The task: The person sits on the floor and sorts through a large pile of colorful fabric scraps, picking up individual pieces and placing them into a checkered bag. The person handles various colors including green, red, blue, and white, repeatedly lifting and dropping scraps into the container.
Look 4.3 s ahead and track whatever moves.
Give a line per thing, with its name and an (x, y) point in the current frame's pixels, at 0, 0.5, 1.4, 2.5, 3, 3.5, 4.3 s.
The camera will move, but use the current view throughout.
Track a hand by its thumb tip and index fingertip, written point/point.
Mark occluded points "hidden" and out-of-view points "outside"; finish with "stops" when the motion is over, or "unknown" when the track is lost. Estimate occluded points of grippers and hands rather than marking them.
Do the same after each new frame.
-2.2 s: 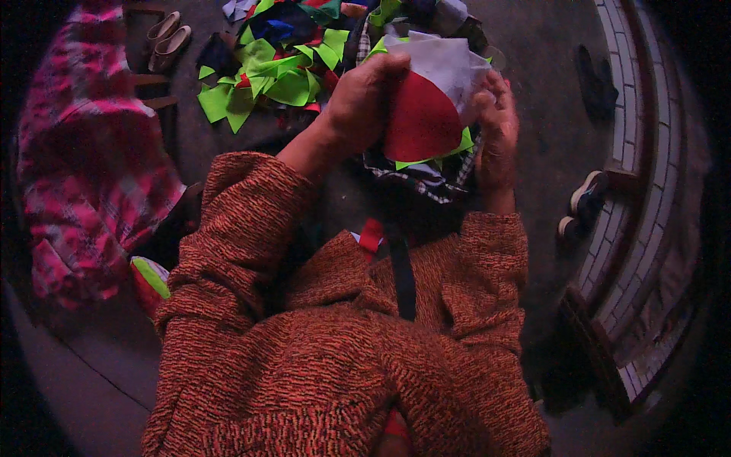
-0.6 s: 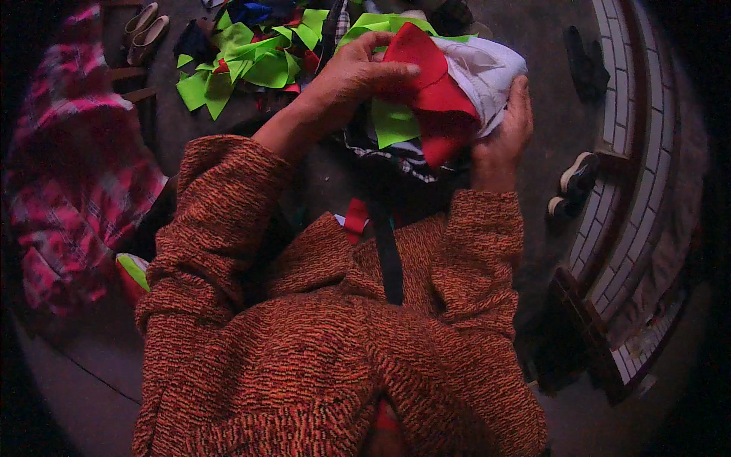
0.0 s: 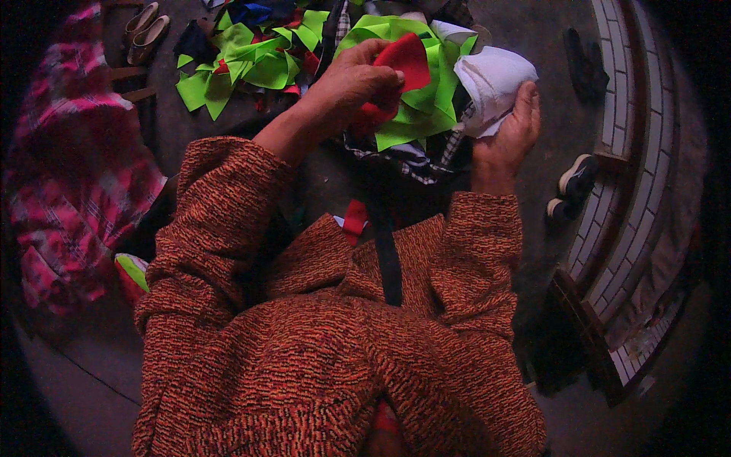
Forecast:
red fabric piece: (397, 73) (399, 119) stops
white fabric piece: (495, 83) (470, 77) (395, 40) (422, 84) (422, 84) (422, 84) hidden
white fabric piece: hidden hidden (500, 92) (455, 65) stops
bunch of green, red and gray scraps: hidden hidden hidden (263, 62) (277, 50) (257, 37) (426, 22)
left hand: (401, 75)/(403, 56) (425, 72)/(437, 83) (396, 54)/(397, 57) (243, 55)/(219, 45) (291, 77)/(296, 46) (242, 50)/(242, 34) (396, 55)/(402, 17)
right hand: (535, 84)/(518, 71) (514, 75)/(495, 57) (524, 89)/(535, 82) (474, 78)/(476, 65) (438, 97)/(431, 83) (426, 91)/(420, 81) (472, 87)/(431, 28)

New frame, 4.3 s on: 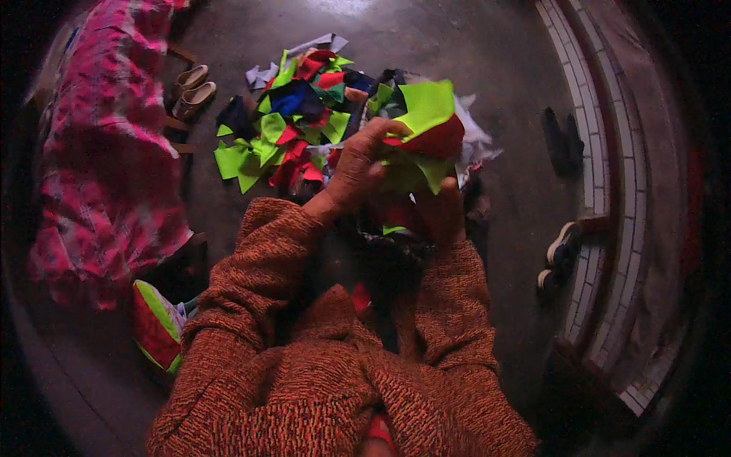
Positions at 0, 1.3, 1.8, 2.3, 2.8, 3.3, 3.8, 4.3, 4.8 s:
bunch of green, red and gray scraps: (420, 135) (444, 174) (455, 175) (457, 181) (480, 193) (467, 184) (463, 190) (460, 181) (459, 187)
neon green fabric piece: hidden (426, 145) (388, 106) (382, 97) (401, 134) hidden hidden hidden hidden
gray fabric piece: hidden hidden (441, 130) (447, 139) (487, 154) (464, 141) (447, 147) (419, 132) (388, 112)
left hand: (402, 156)/(407, 130) (431, 155)/(422, 160) (383, 113)/(384, 100) (382, 108)/(379, 82) (396, 180)/(420, 150) (410, 131)/(419, 114) (420, 138)/(427, 119) (394, 122)/(397, 121) (340, 85)/(371, 83)
right hand: (448, 175)/(425, 136) (487, 160)/(476, 157) (488, 169)/(480, 161) (484, 174)/(477, 163) (454, 172)/(444, 163) (435, 170)/(423, 161) (485, 170)/(476, 161) (480, 164)/(471, 156) (492, 166)/(484, 161)

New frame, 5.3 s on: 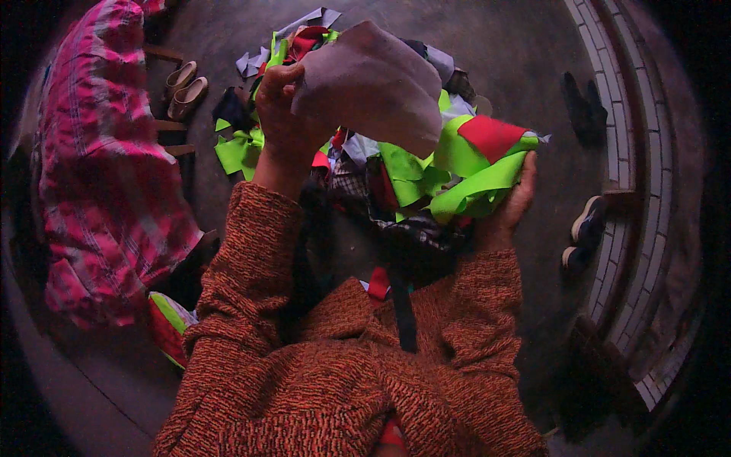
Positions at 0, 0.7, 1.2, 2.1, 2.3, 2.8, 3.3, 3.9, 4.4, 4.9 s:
bunch of green, red and gray scraps: (482, 160) (481, 130) (447, 132) (423, 131) (423, 131) (423, 131) (423, 131) (423, 131) (439, 132) hidden
gray fabric piece: (371, 87) (394, 160) (394, 160) (394, 160) (394, 160) (394, 160) (394, 160) (394, 160) hidden hidden
checkered bag: (386, 206) (386, 206) (386, 206) (386, 206) (386, 206) (386, 206) (386, 206) (386, 206) (366, 130) (391, 146)
left hand: (294, 75)/(325, 57) (405, 109)/(414, 105) (385, 85)/(391, 84) (302, 59)/(311, 57) (295, 59)/(304, 55) (214, 74)/(220, 66) (274, 158)/(254, 157) (302, 155)/(270, 146) (365, 125)/(348, 105) (317, 126)/(311, 120)
right hand: (536, 155)/(512, 134) (521, 150)/(513, 131) (464, 143)/(471, 126) (507, 143)/(512, 133) (497, 141)/(502, 130) (494, 138)/(493, 126) (484, 139)/(482, 130) (413, 171)/(433, 123) (416, 174)/(413, 145) (399, 165)/(403, 148)

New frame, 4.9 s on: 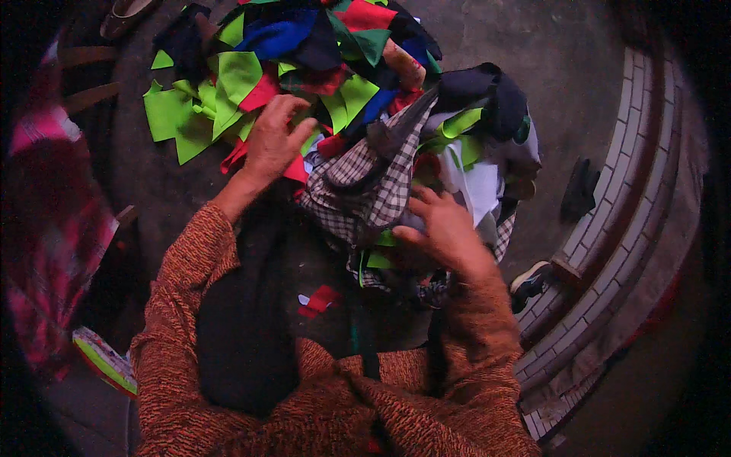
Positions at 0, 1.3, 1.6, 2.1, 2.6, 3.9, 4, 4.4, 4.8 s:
checkered bag: (405, 189) (394, 176) (395, 175) (425, 402) stops
bunch of red and green scraps: (238, 105) (236, 102) (240, 101) (226, 102) outside (441, 434) (398, 422) (300, 322) (329, 388)
neon green fabric piece: hidden hidden hidden hidden hidden (492, 321) (474, 274) (467, 298) (450, 311)
pointed neon green fabric piece: hidden hidden hidden hidden hidden (528, 289) (541, 278) (558, 282) (535, 294)
left hand: (315, 123)/(307, 107) (275, 98)/(248, 52) (268, 98)/(263, 81) (215, 121)/(197, 99) outside (344, 400)/(422, 293) (282, 376)/(354, 234) (254, 204)/(263, 122) (491, 340)/(496, 264)
right hand: (410, 226)/(418, 197) (398, 166)/(406, 147) (401, 169)/(404, 150) (400, 258)/(405, 233) (445, 344)/(422, 297) (498, 331)/(516, 278) (500, 319)/(521, 277) (505, 304)/(548, 293) (518, 319)/(548, 291)

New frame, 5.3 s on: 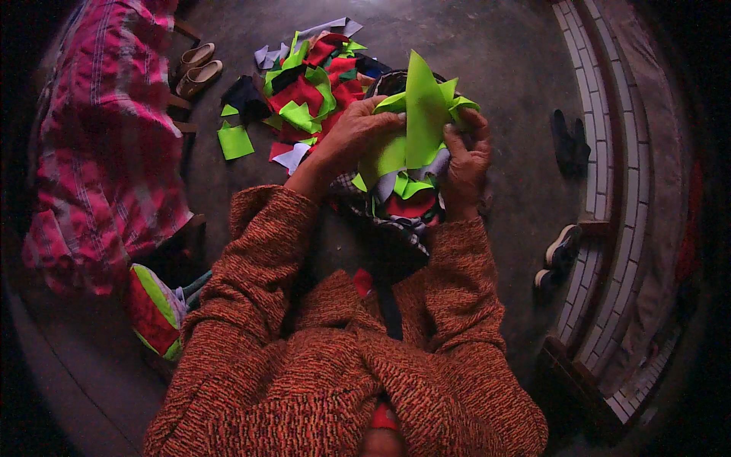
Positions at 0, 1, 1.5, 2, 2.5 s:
neon green fabric piece: (388, 143) (394, 112) (382, 105) (382, 105) (395, 117)
pointed neon green fabric piece: (424, 109) (472, 123) (469, 130) (454, 129) hidden
left hand: (404, 117)/(410, 111) (379, 89)/(399, 90) (353, 67)/(382, 72) (354, 68)/(379, 75) (377, 82)/(399, 93)
right hand: (449, 125)/(459, 110) (485, 123)/(479, 112) (485, 121)/(489, 114) (475, 122)/(484, 111) (417, 135)/(417, 106)

